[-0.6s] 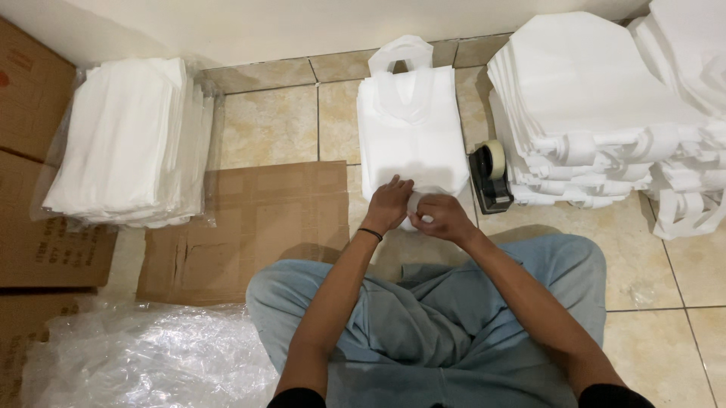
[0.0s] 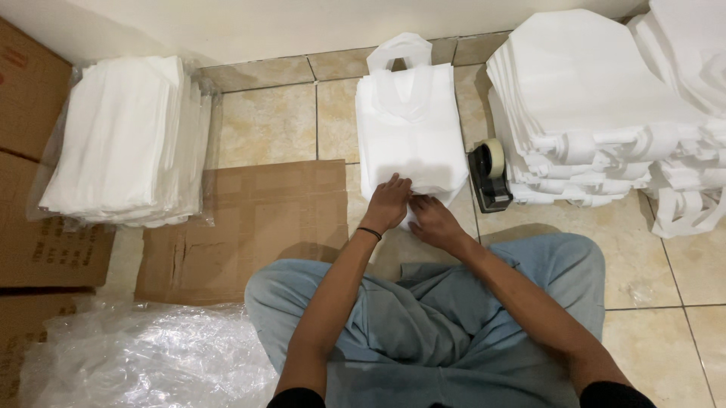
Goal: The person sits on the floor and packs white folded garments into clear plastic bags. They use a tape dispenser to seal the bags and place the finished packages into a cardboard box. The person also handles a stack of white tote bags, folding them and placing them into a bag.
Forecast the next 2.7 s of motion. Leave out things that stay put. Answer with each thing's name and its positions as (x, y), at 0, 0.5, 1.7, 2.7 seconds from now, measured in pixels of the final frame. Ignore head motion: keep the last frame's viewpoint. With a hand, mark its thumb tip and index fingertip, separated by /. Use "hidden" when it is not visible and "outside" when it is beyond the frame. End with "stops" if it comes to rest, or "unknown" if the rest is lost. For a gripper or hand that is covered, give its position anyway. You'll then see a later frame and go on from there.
right hand: (410, 224)/(406, 203) (418, 217)/(413, 208) (420, 213)/(416, 210) (422, 201)/(418, 196)

